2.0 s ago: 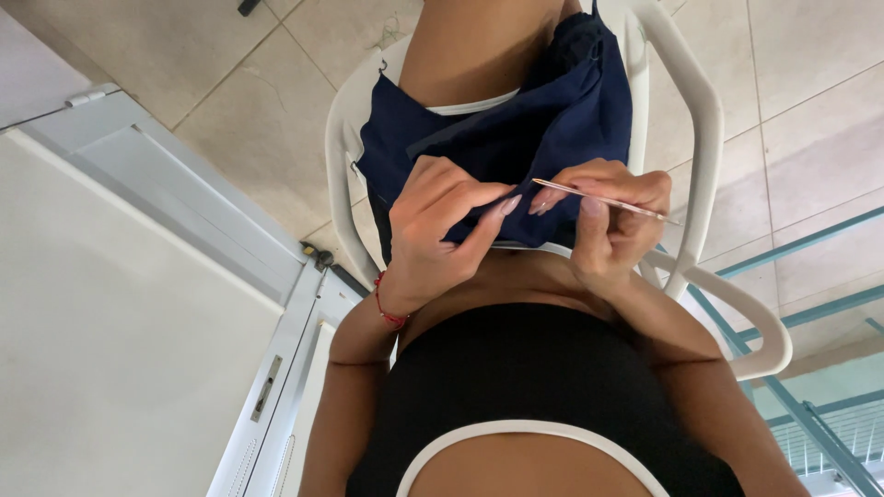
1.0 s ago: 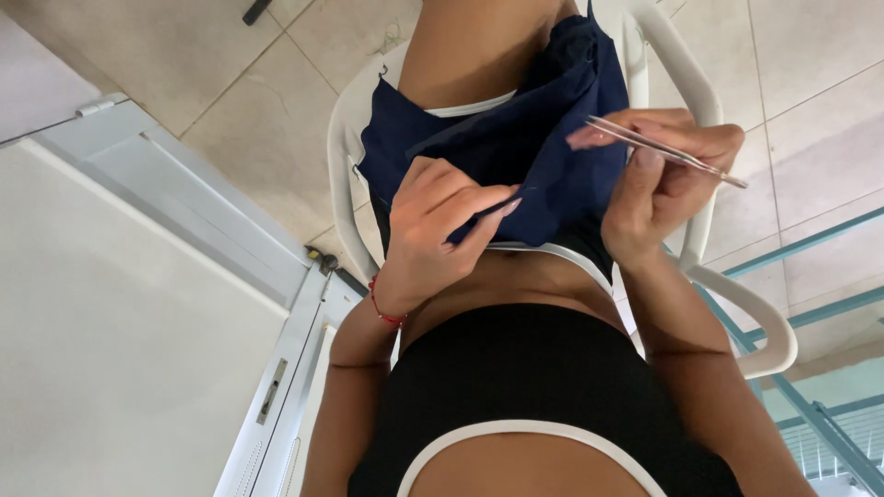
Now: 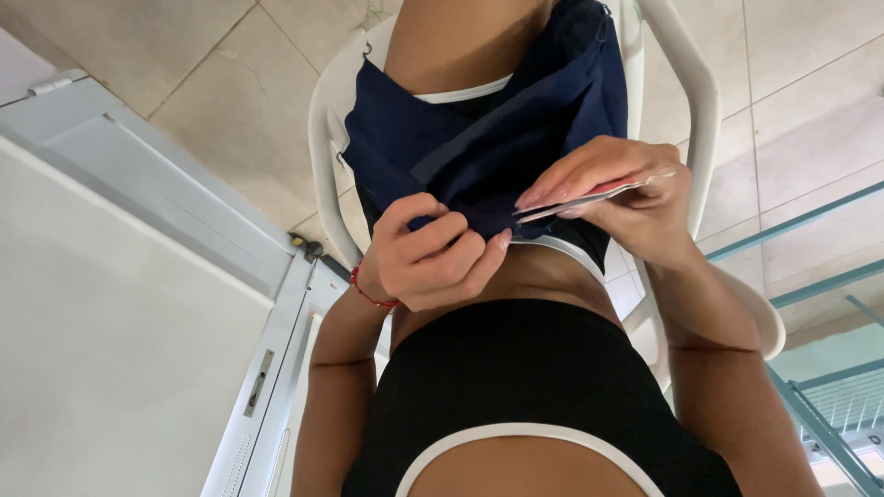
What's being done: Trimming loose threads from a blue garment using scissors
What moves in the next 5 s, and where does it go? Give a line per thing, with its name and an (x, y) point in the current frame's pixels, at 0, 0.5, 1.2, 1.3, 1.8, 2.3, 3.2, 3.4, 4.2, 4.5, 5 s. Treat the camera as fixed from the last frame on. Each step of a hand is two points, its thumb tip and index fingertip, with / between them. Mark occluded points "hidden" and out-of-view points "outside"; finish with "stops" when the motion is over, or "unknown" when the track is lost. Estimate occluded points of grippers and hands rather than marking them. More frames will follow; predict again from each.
navy blue garment: (497, 141) (491, 144) (492, 145) (491, 147) (518, 150) (504, 128) (451, 138) (451, 138) (451, 147) (452, 141) (469, 137)
pink patterned metal tweezers: (591, 196) (598, 181) (627, 216) (636, 206) (691, 204) (400, 285) (520, 190) (539, 202) (547, 236) (533, 240) (515, 264)
left hand: (464, 226)/(508, 246) (467, 231)/(509, 254) (480, 224)/(500, 257) (469, 220)/(494, 256) (453, 185)/(434, 206) (410, 109)/(370, 104) (447, 195)/(445, 179) (454, 200)/(449, 188) (448, 216)/(459, 194) (454, 174)/(460, 195) (441, 160)/(451, 176)
right hand: (546, 213)/(543, 204) (565, 210)/(555, 204) (576, 225)/(567, 220) (576, 208)/(576, 206) (661, 171)/(667, 161) (387, 285)/(365, 282) (503, 199)/(492, 179) (511, 199)/(512, 186) (501, 222)/(511, 221) (478, 231)/(492, 228) (479, 272)/(473, 268)

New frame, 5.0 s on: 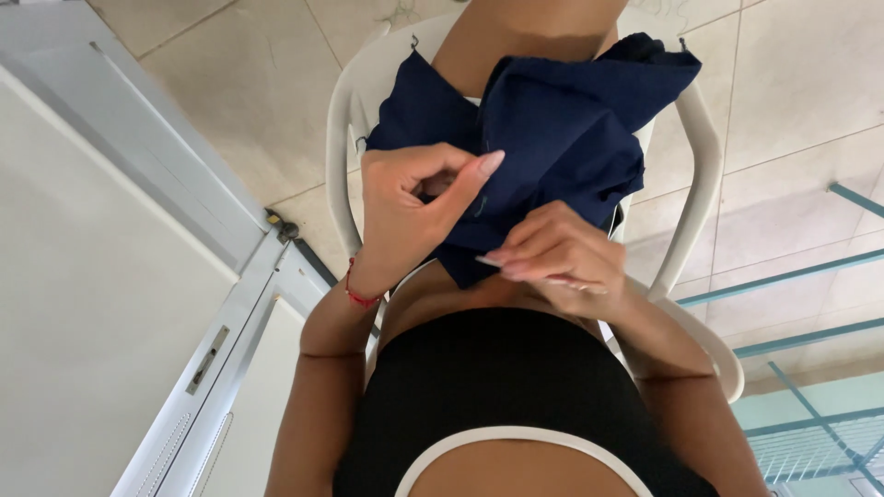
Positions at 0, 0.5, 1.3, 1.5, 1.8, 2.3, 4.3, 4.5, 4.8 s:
navy blue garment: (522, 145) (514, 139) (516, 137) (514, 136) (515, 155) (524, 179) (539, 63) (530, 77) (500, 99)
pink patterned metal tweezers: (541, 275) (603, 177) (567, 211) (562, 203) (648, 123) (458, 106) (506, 170) stops
left hand: (489, 162)/(495, 178) (500, 200)/(508, 176) (500, 187)/(503, 178) (500, 181)/(499, 173) (507, 201)/(504, 193) (498, 202)/(494, 188) (479, 47)/(483, 29) (486, 65)/(484, 39) (484, 54)/(489, 53)
right hand: (505, 277)/(499, 272) (560, 177)/(590, 169) (543, 183)/(533, 190) (538, 181)/(547, 184) (624, 76)/(620, 89) (455, 126)/(482, 107) unknown

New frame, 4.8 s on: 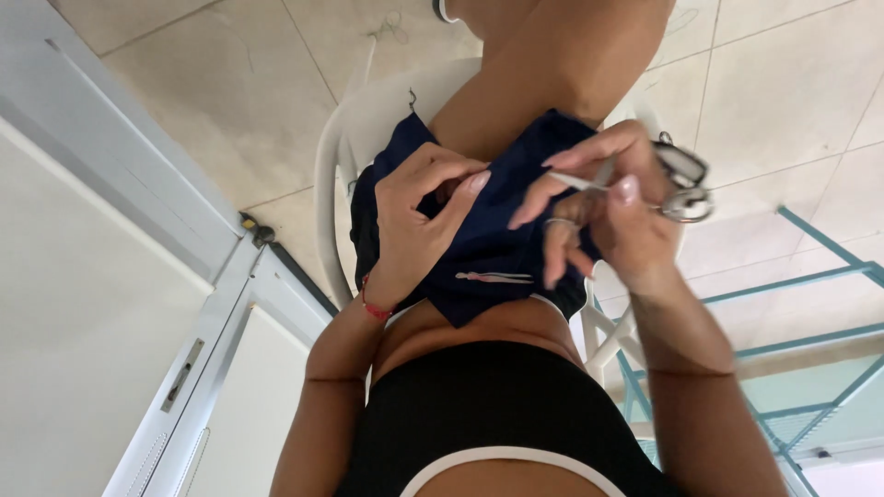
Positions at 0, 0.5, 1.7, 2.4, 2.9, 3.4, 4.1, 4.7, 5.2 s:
navy blue garment: (497, 214) (519, 182) (528, 174) (531, 175) (528, 175) (534, 178) stops
small metal scissors with ribbon: (633, 196) (566, 200) (558, 198) (556, 201) (551, 205) (560, 216) stops
left hand: (484, 172)/(489, 172) (494, 192)/(501, 196) (486, 193)/(493, 197) (485, 199)/(493, 203) (481, 202)/(488, 209) (487, 206)/(493, 218) (485, 207)/(492, 219) stops
right hand: (615, 176)/(569, 176) (551, 195)/(544, 199) (542, 191)/(544, 190) (538, 194)/(546, 195) (536, 200)/(529, 200) (545, 205)/(538, 209) stops

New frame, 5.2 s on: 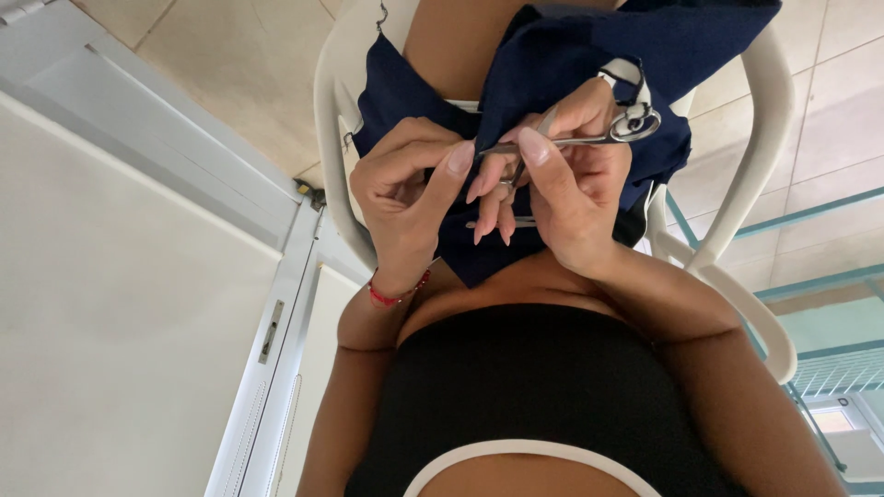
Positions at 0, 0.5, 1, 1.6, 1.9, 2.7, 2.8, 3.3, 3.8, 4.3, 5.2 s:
navy blue garment: (525, 97) (524, 99) (525, 99) (526, 102) (525, 102) (527, 107) (526, 106) (526, 106) (534, 111) (525, 108) (511, 113)
small metal scissors with ribbon: (557, 142) (555, 138) (555, 147) (558, 154) (558, 153) (551, 154) (554, 155) (559, 152) (554, 167) (584, 186) (627, 184)
left hand: (466, 146)/(477, 167) (469, 148)/(479, 163) (463, 154)/(479, 166) (465, 150)/(478, 165) (463, 153)/(479, 169) (471, 155)/(480, 170) (471, 156)/(479, 165) (471, 159)/(483, 172) (494, 124)/(480, 168) (458, 155)/(486, 166) (474, 188)/(472, 178)
right hand: (533, 136)/(533, 132) (531, 133)/(540, 138) (528, 143)/(534, 143) (521, 143)/(494, 189) (525, 142)/(499, 188) (512, 161)/(511, 162) (518, 161)/(510, 163) (517, 154)/(514, 191) (497, 178)/(483, 213) (480, 191)/(479, 135) (515, 138)/(506, 119)

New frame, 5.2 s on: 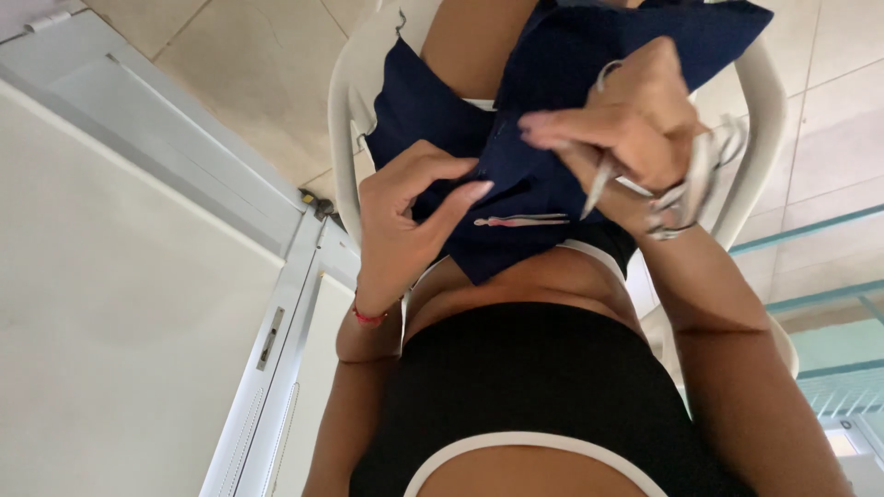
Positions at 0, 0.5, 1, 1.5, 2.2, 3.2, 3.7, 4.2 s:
navy blue garment: (522, 110) (531, 116) (530, 117) (531, 119) (532, 121) (526, 124) (526, 137) (511, 141)
pink patterned metal tweezers: (521, 221) (521, 221) (521, 221) (521, 221) (521, 221) (521, 221) (521, 221) (538, 244)
small metal scissors with ribbon: (628, 179) (563, 189) (551, 179) (541, 184) (573, 198) (567, 145) (578, 104) (578, 104)
left hand: (486, 180)/(485, 170) (471, 169)/(481, 176) (471, 171)/(484, 178) (473, 173)/(485, 176) (476, 173)/(487, 170) (472, 189)/(462, 167) (437, 157)/(433, 135) (450, 169)/(445, 145)
right hand: (524, 135)/(516, 117) (577, 174)/(557, 175) (559, 164)/(555, 179) (543, 168)/(527, 181) (497, 197)/(518, 154) (568, 130)/(562, 118) (555, 204)/(563, 186) (519, 253)/(517, 237)

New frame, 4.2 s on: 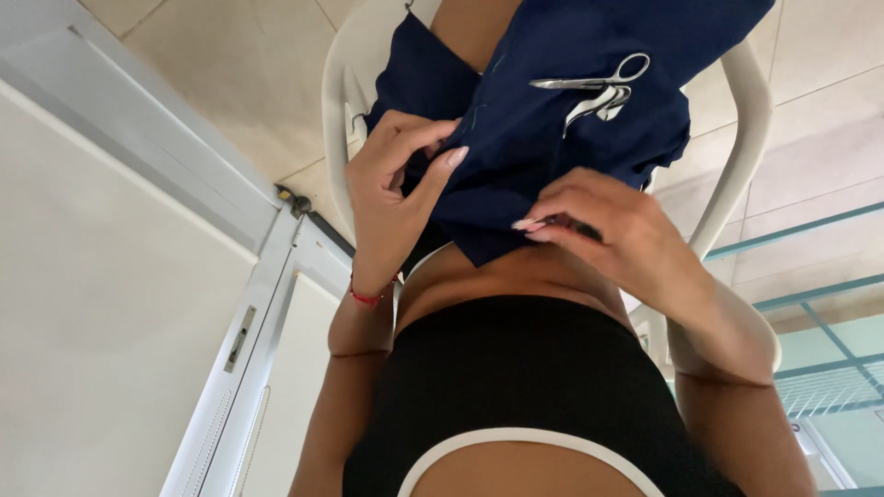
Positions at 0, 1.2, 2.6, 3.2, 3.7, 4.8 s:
navy blue garment: (525, 117) (522, 108) (520, 104) (519, 100) (521, 96) (532, 118)
pink patterned metal tweezers: (546, 225) (555, 133) (569, 140) (557, 145) (560, 142) (588, 65)
left hand: (462, 145)/(458, 119) (466, 149)/(473, 140) (466, 131)/(483, 114) (467, 135)/(481, 119) (459, 130)/(476, 117) (485, 91)/(495, 73)
right hand: (526, 235)/(524, 218) (534, 133)/(552, 136) (543, 125)/(575, 132) (524, 133)/(529, 136) (526, 135)/(519, 134) (555, 60)/(569, 55)

